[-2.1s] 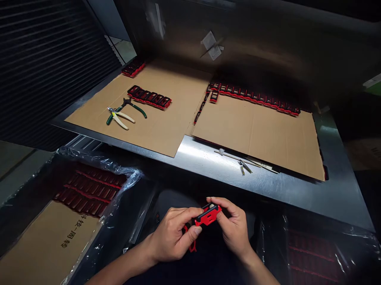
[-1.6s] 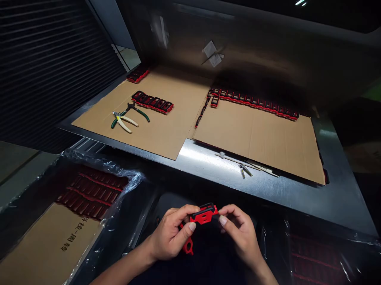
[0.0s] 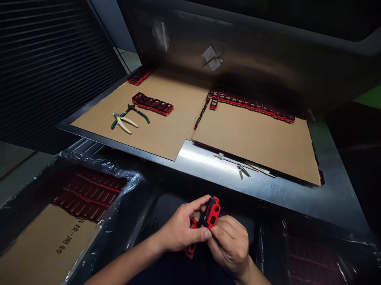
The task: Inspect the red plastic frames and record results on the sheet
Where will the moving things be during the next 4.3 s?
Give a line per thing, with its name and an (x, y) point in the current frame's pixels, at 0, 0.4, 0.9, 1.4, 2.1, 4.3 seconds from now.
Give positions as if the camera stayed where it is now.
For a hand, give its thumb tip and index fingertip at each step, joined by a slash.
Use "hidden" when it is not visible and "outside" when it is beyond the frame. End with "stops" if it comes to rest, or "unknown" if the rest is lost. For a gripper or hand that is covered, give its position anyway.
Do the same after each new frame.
red and black plastic frame: (211, 212) (208, 219) (207, 220) (210, 221) (210, 218) (186, 209)
red and black plastic frame: (191, 241) (174, 243) (174, 242) (178, 242) (178, 241) (156, 265)
left hand: (212, 236)/(212, 197) (203, 230)/(219, 214) (200, 226)/(213, 216) (200, 223)/(214, 210) (200, 220)/(213, 212) (176, 247)/(184, 231)
right hand: (208, 228)/(204, 232) (223, 227)/(221, 217) (217, 228)/(215, 211) (217, 226)/(217, 212) (215, 231)/(220, 214) (193, 206)/(187, 193)

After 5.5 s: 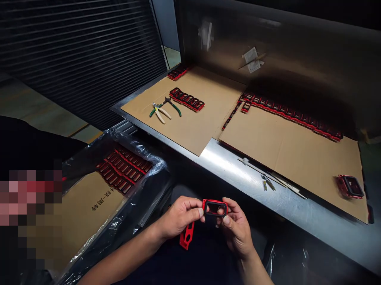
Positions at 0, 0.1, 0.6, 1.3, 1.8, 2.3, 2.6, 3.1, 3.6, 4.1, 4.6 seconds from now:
red and black plastic frame: (215, 208) (215, 209) (218, 210) (219, 215) (208, 211) (203, 199) (205, 204) (208, 221) (210, 220) (212, 238) (223, 247)
red and black plastic frame: (187, 235) (187, 236) (190, 233) (192, 239) (196, 231) (193, 202) (194, 204) (197, 224) (199, 220) (200, 233) (209, 245)
red and black pen: hidden hidden (192, 128) (192, 128) (233, 158) (233, 164) stops
metal nail clipper: (267, 181) (267, 181) (267, 181) (267, 181) (267, 181) (267, 181) (267, 181) (267, 181) (267, 181) (276, 192) (238, 254)
left hand: (206, 212)/(206, 219) (207, 213)/(207, 219) (209, 210)/(209, 220) (214, 215)/(215, 203) (207, 225)/(216, 203) (210, 220)/(209, 184) (204, 227)/(213, 190) (205, 251)/(214, 203) (207, 247)/(212, 201) (203, 265)/(224, 223) (217, 265)/(234, 221)
right hand: (224, 218)/(223, 199) (225, 219)/(224, 200) (226, 219)/(226, 203) (222, 230)/(228, 210) (236, 164)/(240, 161) (240, 171)/(243, 169) (222, 210)/(218, 215) (215, 226)/(214, 234) (221, 222)/(218, 228) (271, 192)/(275, 192) (235, 267)/(230, 261)

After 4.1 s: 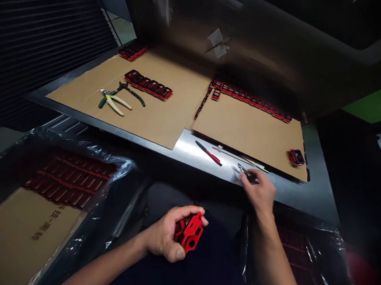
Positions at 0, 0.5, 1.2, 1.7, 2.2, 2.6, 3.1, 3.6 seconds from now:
red and black plastic frame: (192, 232) (204, 237) (203, 239) (201, 239) (193, 230) (186, 230) (190, 229) (192, 230)
red and black plastic frame: (179, 230) (189, 239) (189, 243) (188, 242) (181, 229) (173, 233) (176, 230) (179, 232)
metal nail clipper: (247, 173) (217, 239) (214, 245) (213, 247) (214, 229) (235, 170) (235, 166) (235, 166)
left hand: (183, 263)/(203, 213) (199, 255)/(212, 210) (200, 253)/(210, 213) (199, 257)/(208, 215) (198, 253)/(200, 205) (192, 259)/(186, 205) (192, 248)/(189, 205) (193, 249)/(193, 210)
right hand: (243, 174)/(247, 174) (216, 252)/(211, 249) (215, 256)/(208, 254) (212, 259)/(205, 257) (221, 237)/(216, 234) (236, 178)/(239, 173) (198, 237)/(189, 226) (192, 227)/(186, 233)

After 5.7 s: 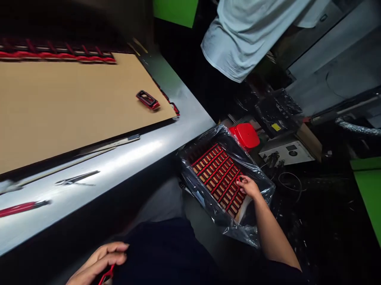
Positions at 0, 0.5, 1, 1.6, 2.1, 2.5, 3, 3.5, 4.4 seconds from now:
red and black plastic frame: hidden hidden (76, 284) outside outside outside outside outside outside
right hand: (234, 176)/(235, 176) (243, 185)/(245, 183) unknown

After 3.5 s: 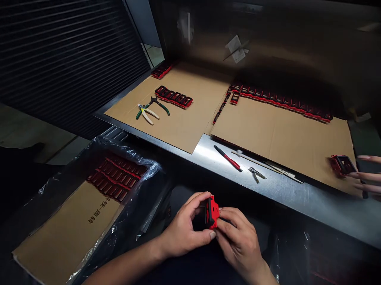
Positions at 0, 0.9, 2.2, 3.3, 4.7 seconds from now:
red and black plastic frame: (211, 213) (211, 224) (212, 229) (216, 236) (215, 234)
metal nail clipper: (256, 174) (256, 174) (257, 174) (230, 248) (227, 251)
left hand: (212, 233)/(210, 194) (215, 249)/(210, 210) (210, 242)/(211, 215) (211, 251)/(217, 213) (210, 249)/(219, 213)
right hand: (218, 225)/(209, 222) (219, 228)/(219, 224) (258, 181)/(263, 174) (229, 257)/(220, 254) (226, 259)/(219, 254)

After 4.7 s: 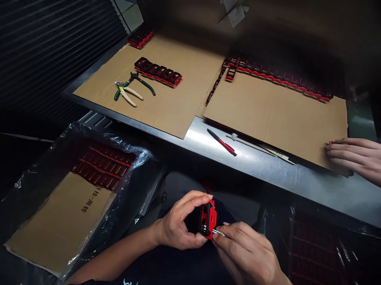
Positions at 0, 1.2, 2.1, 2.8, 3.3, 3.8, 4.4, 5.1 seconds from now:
red and black plastic frame: (208, 219) (191, 225) hidden hidden (142, 201) (147, 210) (159, 210) (160, 213)
metal nail clipper: (219, 233) (263, 164) stops
left hand: (203, 231)/(211, 199) (192, 247)/(183, 214) unknown
right hand: (219, 240)/(212, 236) (194, 217)/(189, 229) unknown

